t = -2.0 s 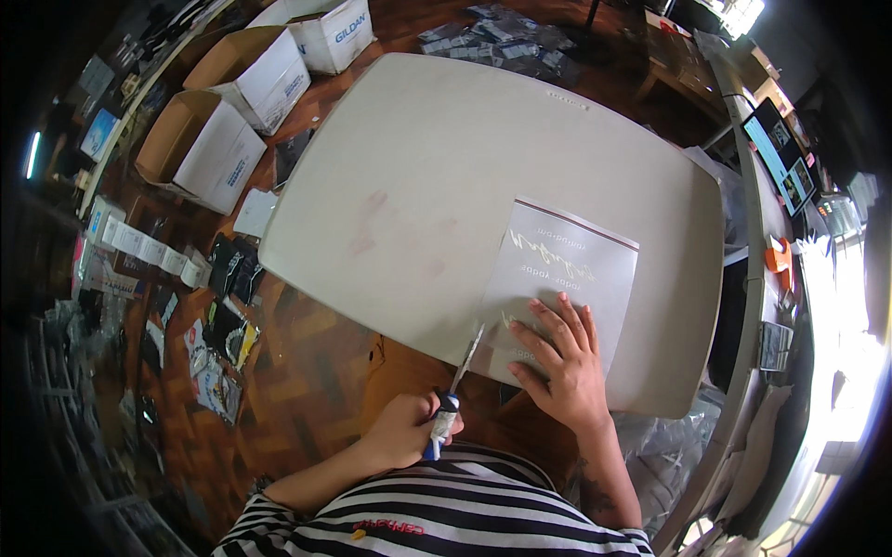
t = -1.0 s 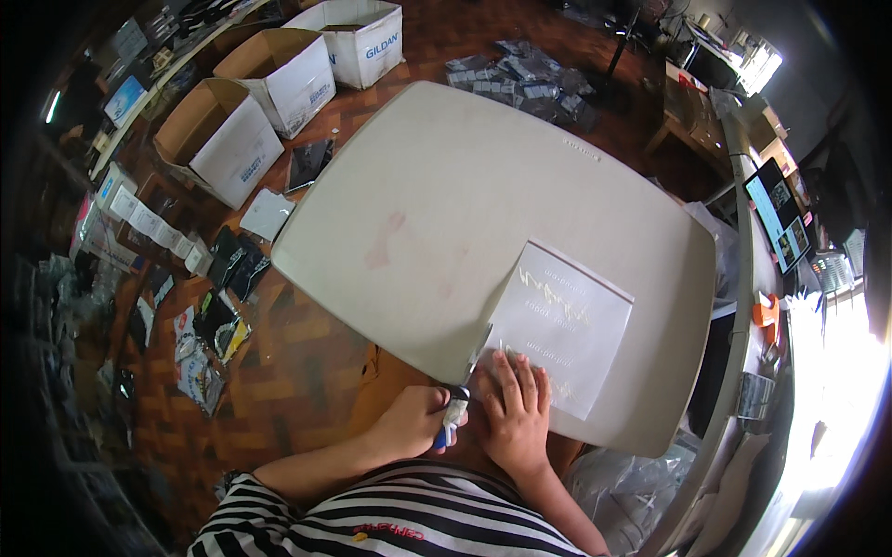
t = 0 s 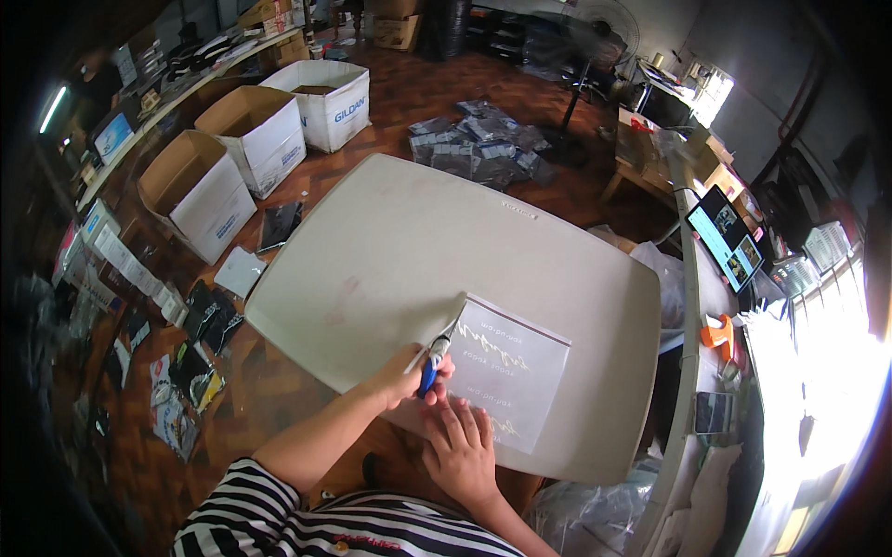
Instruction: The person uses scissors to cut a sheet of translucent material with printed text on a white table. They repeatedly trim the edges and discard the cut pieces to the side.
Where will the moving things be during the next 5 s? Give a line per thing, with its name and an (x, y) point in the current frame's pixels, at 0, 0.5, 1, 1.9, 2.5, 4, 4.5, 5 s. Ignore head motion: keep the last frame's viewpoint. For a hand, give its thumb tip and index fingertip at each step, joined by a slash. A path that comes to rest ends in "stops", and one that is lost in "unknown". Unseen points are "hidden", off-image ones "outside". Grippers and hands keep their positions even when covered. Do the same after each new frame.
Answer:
blue-handled scissors: (439, 348) (392, 411) (399, 452) (404, 459) (406, 441) (430, 325) (358, 471) (388, 459)
translucent printed sheet: (502, 373) (512, 356) (493, 368) (484, 367) (486, 366) (502, 372) (468, 379) (468, 372)
left hand: (448, 357)/(445, 374) (401, 439)/(396, 452) (404, 469)/(398, 477) (409, 476)/(404, 488) (415, 459)/(408, 473) (437, 342)/(435, 356) (363, 489)/(353, 498) (395, 476)/(392, 485)
right hand: (426, 444)/(427, 416) (480, 432)/(503, 399) (453, 440)/(466, 400) (444, 454)/(460, 407) (432, 459)/(432, 413) (455, 450)/(469, 417) (465, 427)/(477, 395) (464, 424)/(478, 393)

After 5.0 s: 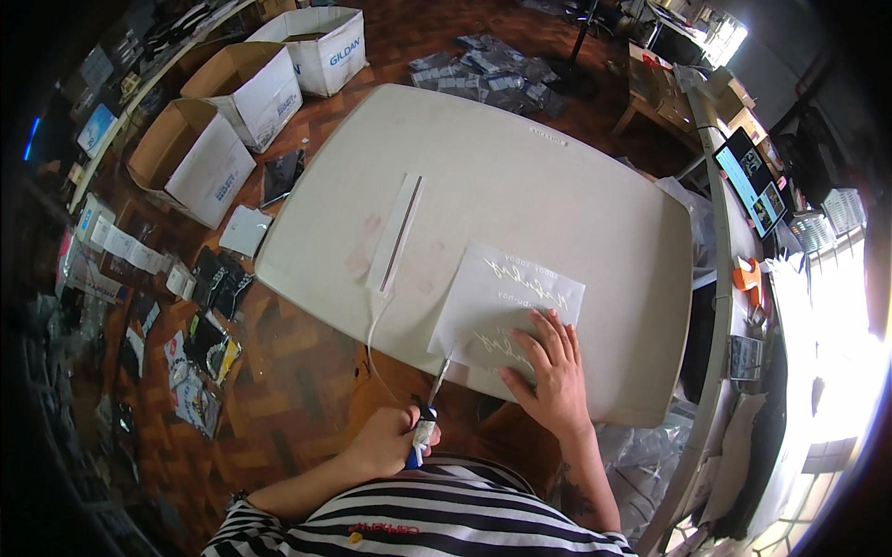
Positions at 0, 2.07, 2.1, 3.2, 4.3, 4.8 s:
blue-handled scissors: (426, 414) (434, 401) (434, 397) (454, 306) (454, 293) (453, 273)
left hand: (436, 433)/(432, 442) (444, 420)/(433, 434) (445, 416)/(435, 431) (468, 327)/(463, 338) (469, 319)/(462, 331) (466, 296)/(463, 307)
right hand: (506, 369)/(519, 334) (463, 393)/(462, 355) (463, 394)/(462, 356) (458, 390)/(463, 361) stops

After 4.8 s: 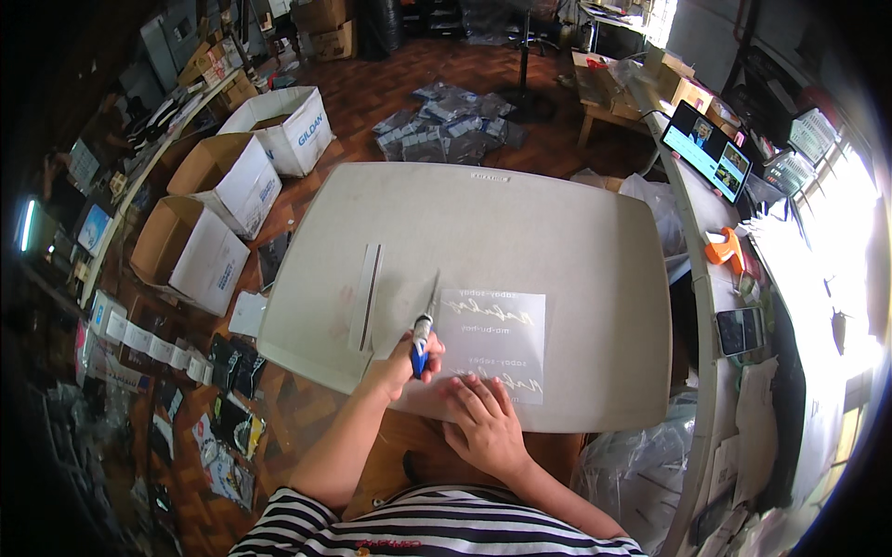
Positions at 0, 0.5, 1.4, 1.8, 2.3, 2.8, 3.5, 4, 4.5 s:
blue-handled scissors: (424, 324) (416, 429) (442, 450) (441, 452) (448, 434) (454, 402) (472, 343) (430, 411) (405, 450)
translucent printed sheet: (491, 345) (491, 343) (478, 347) (478, 347) (480, 347) (484, 347) (513, 342) (585, 336) (585, 336)
translucent printed cutout: hidden hidden hidden hidden hidden hidden (464, 303) (464, 303) (493, 359)
left hand: (439, 342)/(440, 352) (423, 452)/(421, 460) (447, 464)/(439, 477) (445, 466)/(440, 479) (453, 451)/(448, 462) (464, 418)/(461, 433) (485, 356)/(485, 373) (447, 431)/(453, 440) (414, 468)/(417, 480)
right hand: (448, 427)/(447, 395) (483, 412)/(486, 386) (494, 405)/(483, 386) (500, 410)/(476, 395) (498, 415)/(475, 401) (494, 419)/(477, 405) (494, 414)/(478, 404) (499, 307)/(504, 282) (461, 399)/(474, 354)

